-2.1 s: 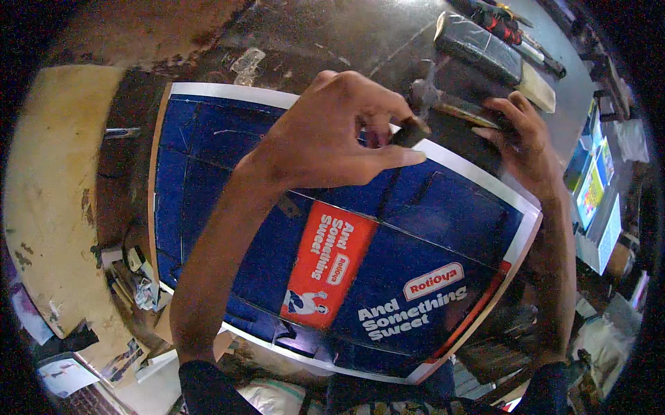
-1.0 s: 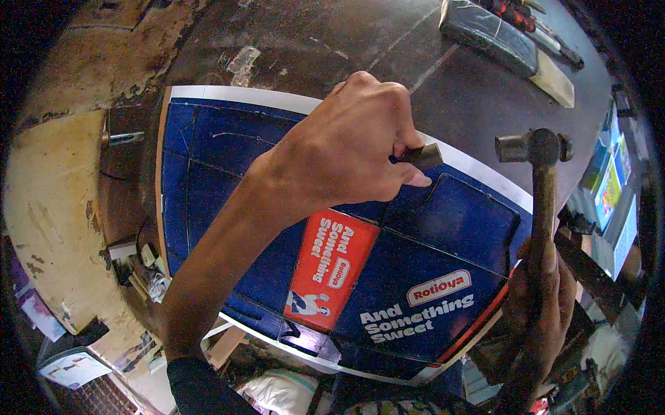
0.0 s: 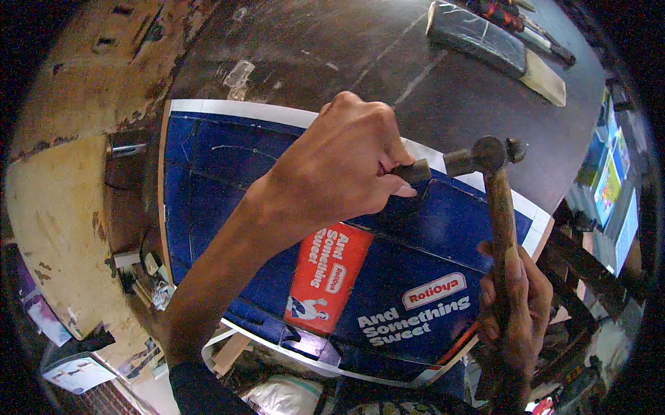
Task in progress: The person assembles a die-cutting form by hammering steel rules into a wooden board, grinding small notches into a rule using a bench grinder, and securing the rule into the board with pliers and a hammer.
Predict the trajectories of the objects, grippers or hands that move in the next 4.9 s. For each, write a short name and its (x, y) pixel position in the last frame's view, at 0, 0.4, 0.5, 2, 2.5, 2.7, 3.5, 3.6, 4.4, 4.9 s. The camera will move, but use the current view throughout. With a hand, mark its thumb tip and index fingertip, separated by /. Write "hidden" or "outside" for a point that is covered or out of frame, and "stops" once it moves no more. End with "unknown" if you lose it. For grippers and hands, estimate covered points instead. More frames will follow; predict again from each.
ball-peen hammer with wooden handle: (502, 213) (486, 215) (489, 214) (516, 122) (516, 122) (516, 122) (516, 122) (516, 122) hidden hidden
wooden die board with blue printed sheet: (338, 237) (338, 237) (338, 237) (338, 237) (338, 237) (338, 237) (338, 237) (338, 237) (266, 217) (261, 228)
left hand: (404, 188)/(404, 163) (393, 188)/(400, 165) (394, 190)/(401, 165) (252, 365)/(256, 353) (277, 371)/(284, 357) (277, 361)/(282, 346) (364, 324)/(346, 300) (424, 329)/(395, 298) (345, 344)/(289, 360) (352, 316)/(323, 336)
right hand: (512, 255)/(487, 250) (497, 248)/(466, 251) (497, 250)/(466, 252) (389, 231)/(401, 187) (362, 213)/(375, 168) (491, 171)/(497, 139) (394, 311)/(393, 280) (390, 294)/(384, 282) (424, 32)/(414, 18) (294, 189)/(280, 192)

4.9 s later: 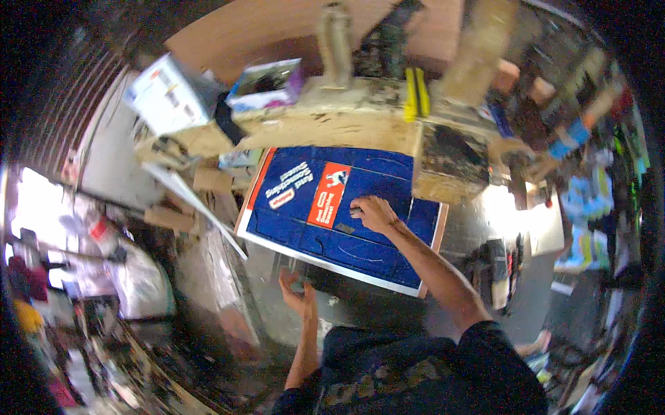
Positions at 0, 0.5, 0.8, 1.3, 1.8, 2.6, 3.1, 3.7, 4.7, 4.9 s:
dark steel rule strip: hidden hidden hidden hidden hidden hidden (137, 380) (91, 329) (120, 365) hidden
left hand: (303, 279)/(279, 269) (291, 362)/(282, 357) outside outside (198, 353)/(202, 356) (130, 373)/(133, 374) (134, 373)/(141, 375) (92, 336)/(90, 334) (120, 369)/(122, 370) (107, 360)/(109, 361)
right hand: (361, 213)/(356, 207) (290, 345)/(274, 334) (280, 358)/(274, 350) (289, 277)/(290, 272) (173, 280)/(175, 276) (116, 323)/(117, 322) (123, 331)/(121, 332) (90, 323)/(90, 321) (117, 307)/(122, 302) (119, 317)/(126, 308)

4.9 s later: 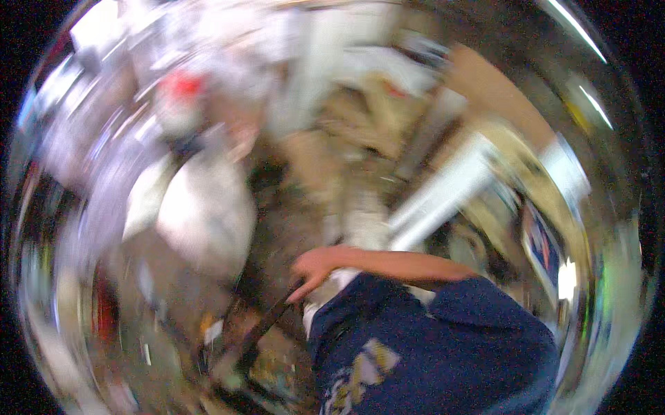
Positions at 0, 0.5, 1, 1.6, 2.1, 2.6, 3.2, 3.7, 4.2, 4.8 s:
dark steel rule strip: hidden hidden hidden hidden hidden (272, 304) (236, 348) outside outside outside
left hand: outside (263, 233)/(246, 233) (329, 185)/(309, 183) (353, 181)/(330, 183) (317, 201)/(292, 185) (282, 307)/(281, 289) (252, 360)/(240, 338) outside outside outside
right hand: (292, 303)/(308, 284) (255, 303)/(264, 279) (257, 286)/(262, 266) (261, 282)/(266, 264) (257, 307)/(256, 287) (295, 308)/(296, 290) (299, 301)/(303, 282) (303, 289)/(304, 272) unknown

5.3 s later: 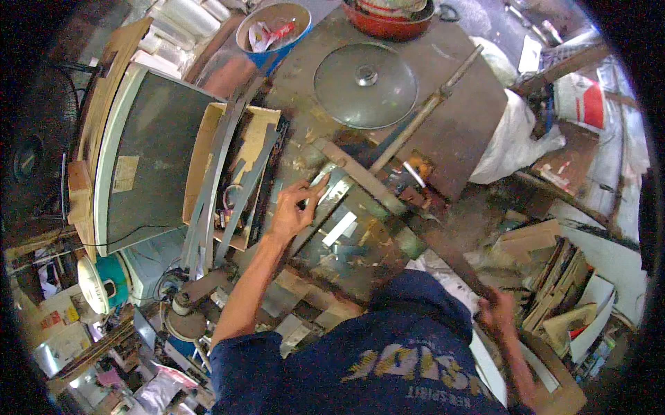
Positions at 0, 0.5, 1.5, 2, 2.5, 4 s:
dark steel rule strip: (320, 183) (478, 300) outside outside hidden outside
left hand: (313, 194)/(320, 180) (466, 311)/(471, 291) outside outside outside outside
right hand: (482, 303)/(491, 295) (505, 353)/(541, 330) outside outside outside outside

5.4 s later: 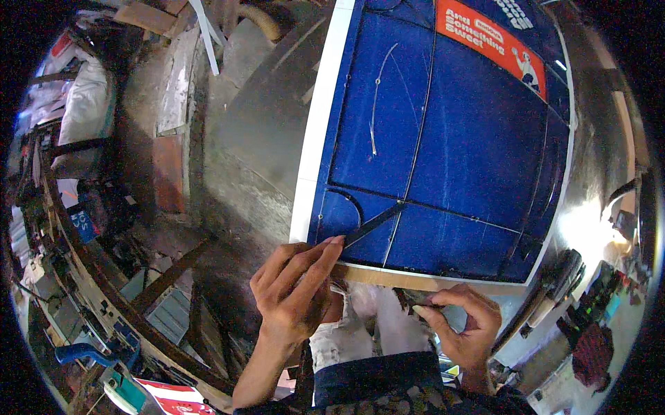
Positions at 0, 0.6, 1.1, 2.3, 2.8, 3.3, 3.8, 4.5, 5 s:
dark steel rule strip: (366, 228) (369, 227) (361, 231) (369, 225) (51, 346) hidden (19, 182) (43, 228) (40, 220)
small flat steel blade piece: (420, 299) (427, 285) (363, 207) hidden hidden hidden hidden hidden hidden
left hand: (324, 277)/(334, 239) (326, 278)/(337, 236) (334, 277)/(338, 233) (340, 270)/(344, 235) (72, 350)/(54, 358) unknown
right hand: (423, 310)/(434, 298) (420, 298)/(432, 289) (390, 192)/(384, 182) (466, 260)/(451, 225) unknown

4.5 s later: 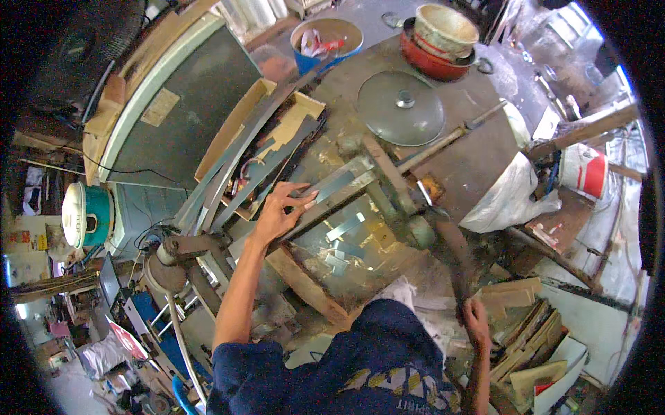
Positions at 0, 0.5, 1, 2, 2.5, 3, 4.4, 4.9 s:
dark steel rule strip: (330, 188) (353, 183) (360, 182) (359, 182) hidden hidden (510, 278) outside
left hand: (309, 205)/(314, 195) (339, 197)/(349, 181) (340, 195)/(354, 181) (339, 194)/(352, 180) (298, 219)/(302, 183) (300, 196)/(291, 178) (325, 170)/(309, 134) outside
right hand: (464, 306)/(464, 304) (513, 336)/(521, 351) (512, 345)/(524, 370) (459, 336)/(464, 327) (425, 218)/(423, 204) (395, 194)/(389, 174) (511, 295)/(517, 278) outside

